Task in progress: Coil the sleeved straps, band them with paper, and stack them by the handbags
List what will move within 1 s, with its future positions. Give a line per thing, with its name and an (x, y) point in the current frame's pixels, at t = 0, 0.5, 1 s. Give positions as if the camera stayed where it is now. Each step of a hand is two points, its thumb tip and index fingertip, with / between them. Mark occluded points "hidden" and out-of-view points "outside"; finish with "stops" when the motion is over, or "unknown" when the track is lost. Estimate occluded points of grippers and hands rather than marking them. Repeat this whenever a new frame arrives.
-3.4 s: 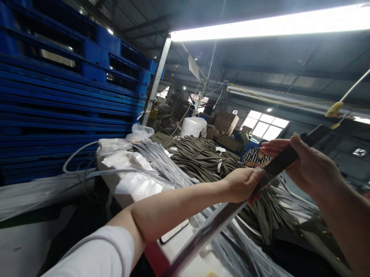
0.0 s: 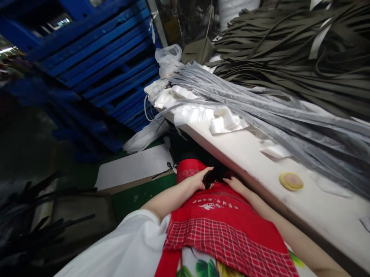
left hand: (215, 167)/(215, 176) (219, 169)/(221, 176) (217, 166)/(222, 174)

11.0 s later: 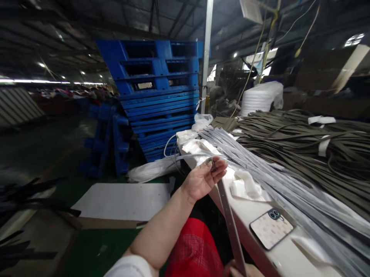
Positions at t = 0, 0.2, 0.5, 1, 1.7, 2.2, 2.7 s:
grey-looking strap in clear plastic sleeve: (230, 219) (262, 227) (247, 220) (240, 218) (248, 228) (229, 215) (260, 231)
left hand: (213, 161)/(218, 159) (232, 207)/(231, 214) (235, 207)/(233, 233) (217, 194)/(206, 217) (218, 214)/(206, 236) (217, 174)/(232, 177) (246, 218)/(249, 235)

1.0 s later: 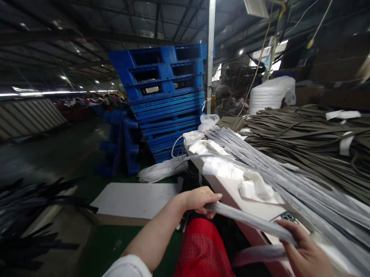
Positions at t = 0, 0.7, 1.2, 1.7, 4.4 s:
grey-looking strap in clear plastic sleeve: (249, 219) (257, 230) (236, 216) (269, 233) (247, 200)
left hand: (223, 195)/(213, 217) (225, 214)/(213, 236) (223, 175)/(238, 177) (253, 219)/(257, 237) unknown
right hand: (278, 233)/(272, 223) (295, 234)/(291, 225) unknown

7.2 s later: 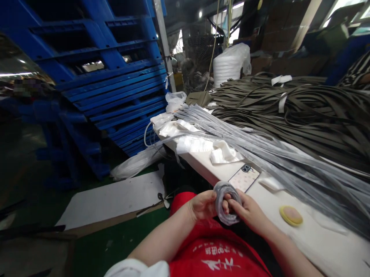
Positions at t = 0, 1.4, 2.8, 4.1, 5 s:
grey-looking strap in clear plastic sleeve: (227, 203) (241, 241) (243, 241) (245, 249) (251, 248)
left hand: (217, 189)/(228, 196) (249, 225)/(250, 234) (251, 221)/(253, 232) (254, 236)/(252, 241) (253, 235)/(247, 225)
right hand: (229, 198)/(225, 197) (301, 241)/(296, 244) unknown

